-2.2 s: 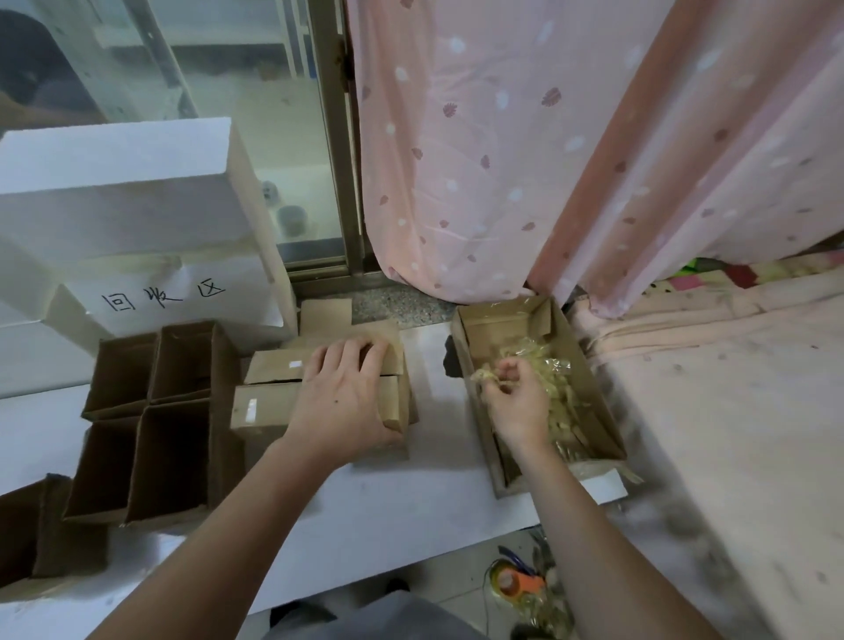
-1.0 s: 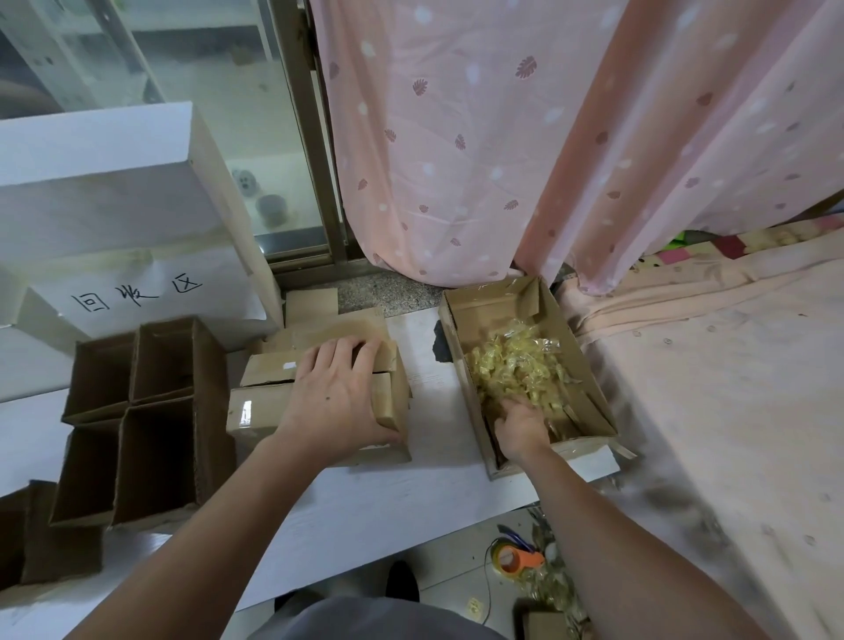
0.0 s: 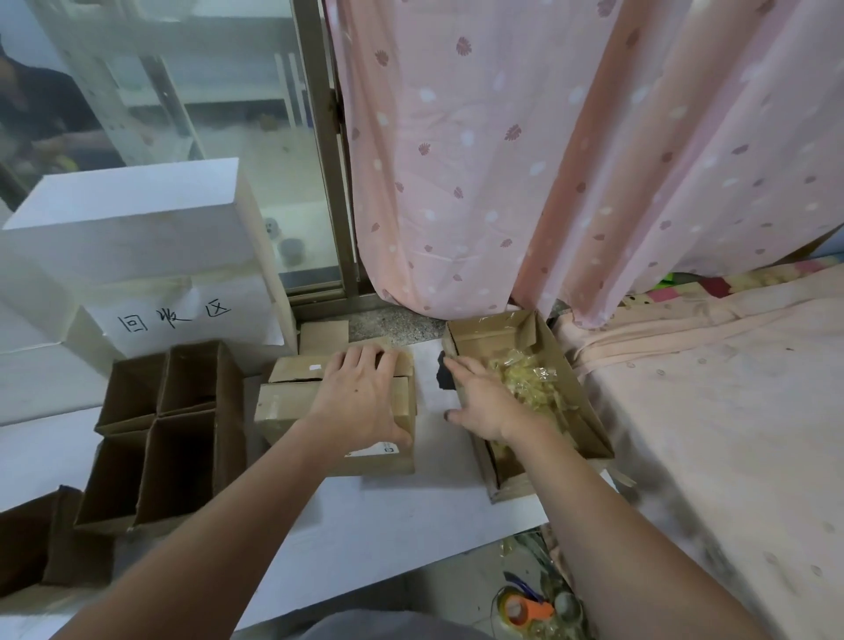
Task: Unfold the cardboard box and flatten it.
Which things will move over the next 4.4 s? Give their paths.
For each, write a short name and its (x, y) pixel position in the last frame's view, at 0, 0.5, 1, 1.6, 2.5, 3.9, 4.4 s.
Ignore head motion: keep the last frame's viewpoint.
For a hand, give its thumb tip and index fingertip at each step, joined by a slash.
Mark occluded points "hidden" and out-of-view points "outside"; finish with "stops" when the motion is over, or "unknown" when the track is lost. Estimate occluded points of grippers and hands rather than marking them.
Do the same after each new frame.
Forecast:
cardboard box with white shipping label: (335, 406) (328, 396) (310, 367) (283, 359) (270, 373) (292, 405) (293, 398)
left hand: (418, 442)/(397, 354) (398, 430)/(382, 339) (294, 391)/(242, 327) (221, 344)/(226, 317) (238, 427)/(169, 320) (210, 445)/(189, 369) (183, 423)/(184, 357)
right hand: (446, 414)/(446, 353) (394, 431)/(392, 334) (370, 387)/(365, 303) (335, 334)/(340, 293) (312, 430)/(354, 315) (375, 381)/(369, 325) (397, 387)/(376, 328)

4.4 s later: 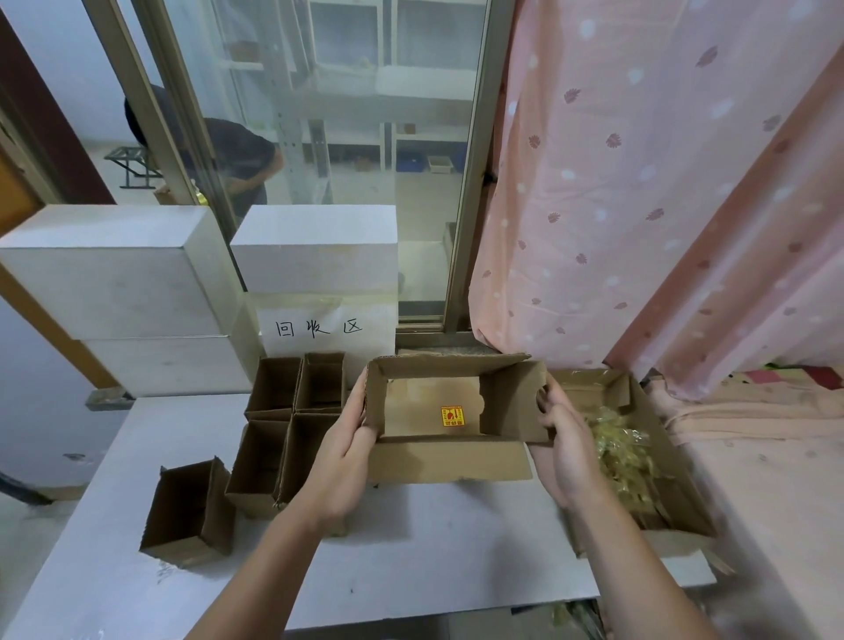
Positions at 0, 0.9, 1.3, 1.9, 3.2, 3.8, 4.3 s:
cardboard box with white shipping label: (454, 417) (439, 404) (445, 402) (456, 416) (423, 410) (445, 445) (459, 418)
left hand: (367, 421)/(377, 367) (349, 389)/(362, 347) (370, 386)/(370, 346) (400, 407)/(341, 336) (388, 404)/(335, 352) (398, 456)/(367, 393) (417, 435)/(396, 392)
right hand: (540, 423)/(524, 368) (484, 450)/(522, 354) (489, 427)/(534, 344) (513, 385)/(523, 346) (473, 419)/(516, 348) (485, 466)/(522, 392) (484, 439)/(499, 391)

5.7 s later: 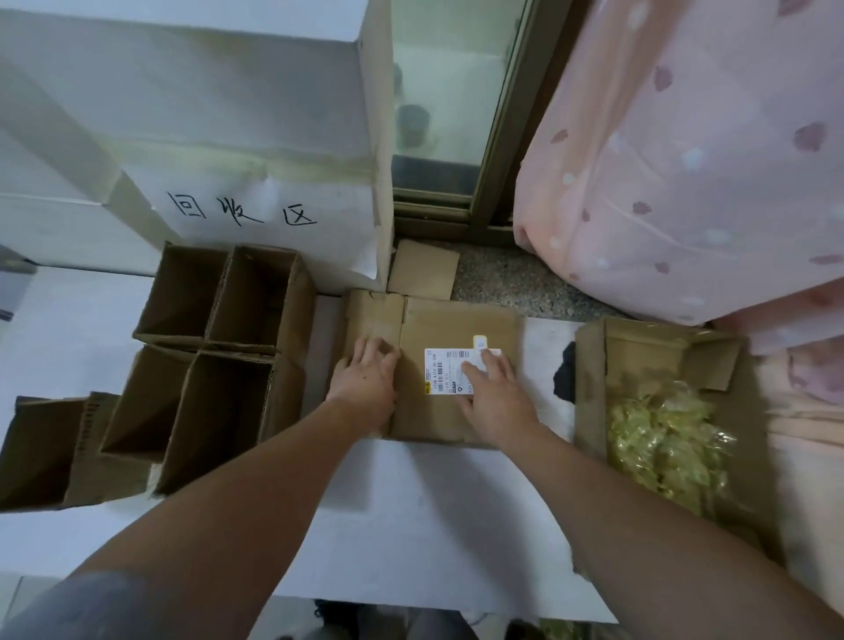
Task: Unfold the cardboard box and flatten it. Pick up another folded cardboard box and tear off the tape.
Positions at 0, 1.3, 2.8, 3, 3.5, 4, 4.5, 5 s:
cardboard box with white shipping label: (429, 369) (423, 396) stops
small brown cardboard box: (66, 453) (66, 453) (66, 453) (53, 446) outside outside outside outside
left hand: (393, 388)/(394, 344) outside outside/(7, 447) outside outside outside outside outside
right hand: (461, 395)/(467, 364) outside (4, 545)/(70, 459) outside/(44, 455) outside outside outside outside

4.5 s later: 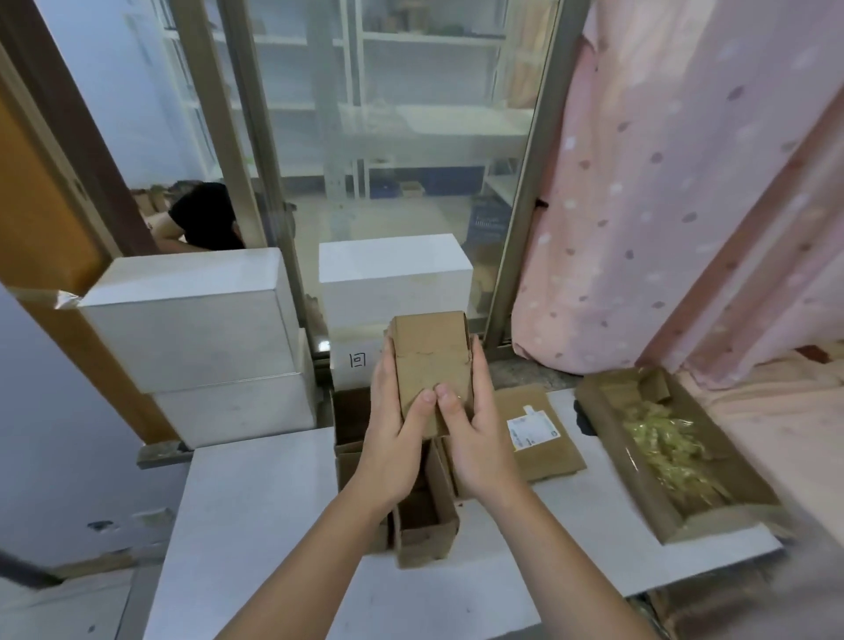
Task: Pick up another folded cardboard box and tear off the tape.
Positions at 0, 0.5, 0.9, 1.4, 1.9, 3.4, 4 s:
small brown cardboard box: (431, 369) (456, 368) (472, 372) (540, 380) (550, 374) (536, 346) (518, 337)
strip of clear packing tape: hidden hidden hidden hidden hidden (557, 341) (540, 328)
left hand: (430, 385)/(392, 334) (453, 378)/(440, 332) (473, 376)/(457, 334) (576, 380)/(534, 343) (575, 378)/(544, 342) (555, 369)/(522, 317) (535, 335)/(517, 310)
right hand: (441, 386)/(473, 336) (461, 378)/(495, 329) (482, 372)/(511, 329) (570, 381)/(581, 342) (582, 368)/(592, 333) (557, 339)/(567, 296) (543, 364)/(548, 313)

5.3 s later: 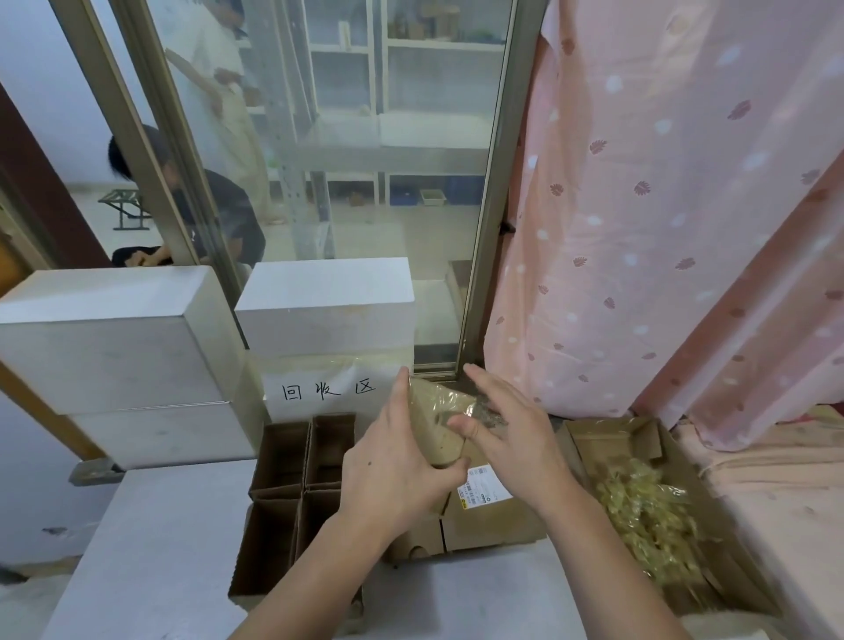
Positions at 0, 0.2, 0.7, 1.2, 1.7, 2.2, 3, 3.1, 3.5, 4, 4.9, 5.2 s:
small brown cardboard box: (442, 424) (450, 428) (444, 423) (440, 425) (433, 408) (434, 411) (445, 426) (442, 424) (443, 426) (443, 427) (430, 410) (431, 414)
strip of clear packing tape: (455, 404) (452, 402) (462, 397) (447, 378) (447, 356) (453, 367) (439, 378) (435, 379) (434, 379) (449, 381) (469, 383) (466, 385)
left hand: (470, 454)/(400, 356) (480, 462)/(413, 363) (472, 449)/(401, 353) (467, 437)/(396, 352) (457, 423)/(394, 333) (464, 440)/(397, 333) (482, 452)/(412, 341) (478, 449)/(407, 341) (490, 449)/(412, 343) (479, 455)/(425, 347) (477, 439)/(393, 353) (476, 449)/(391, 357)
right hand: (448, 418)/(458, 370) (450, 412)/(454, 394) (459, 405)/(459, 387) (456, 387)/(458, 369) (480, 348)/(451, 357) (490, 360)/(459, 361) (461, 374)/(450, 386) (454, 378)/(443, 379) (451, 370)/(440, 377) (430, 390)/(441, 374) (457, 387)/(462, 376) (475, 379)/(457, 373)

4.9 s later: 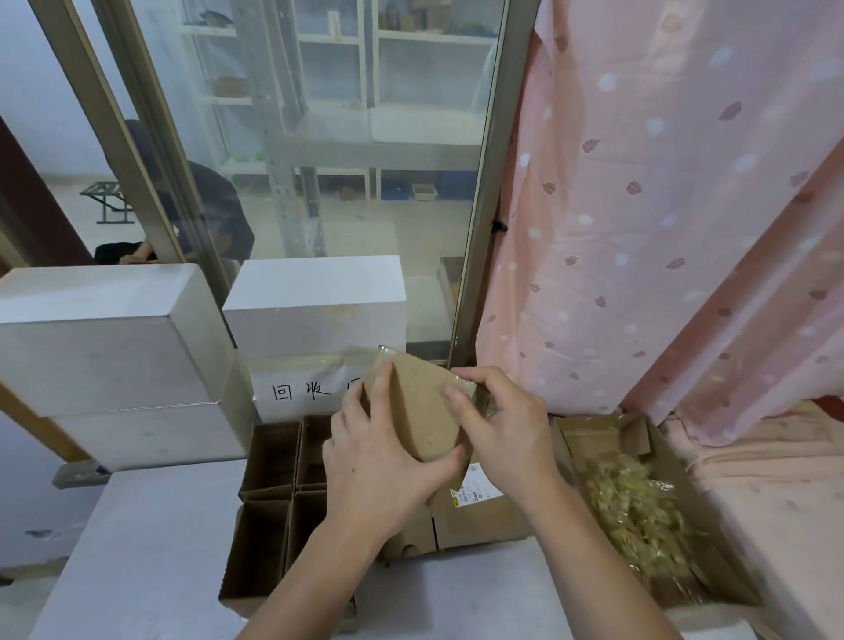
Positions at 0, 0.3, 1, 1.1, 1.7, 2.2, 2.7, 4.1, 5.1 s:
small brown cardboard box: (422, 413) (423, 417) (431, 423) (430, 431) (444, 448) (444, 450) (425, 426) (428, 442) (429, 436)
strip of clear packing tape: (462, 385) (459, 387) (468, 390) (468, 387) (464, 387) (473, 385) (457, 387) (464, 404) (432, 385)
left hand: (469, 442)/(384, 355) (468, 452)/(383, 359) (465, 460)/(390, 363) (457, 455)/(388, 366) (452, 449)/(409, 379) (459, 463)/(408, 373) (456, 468)/(377, 362) (445, 479)/(381, 379) (471, 461)/(396, 374)
right hand: (450, 389)/(454, 378) (468, 381)/(449, 376) (482, 372)/(454, 378) (469, 383)/(450, 374) (482, 372)/(454, 383) (483, 367)/(467, 395) (457, 403)/(455, 390) (467, 416)/(464, 402) (441, 401)/(435, 412)

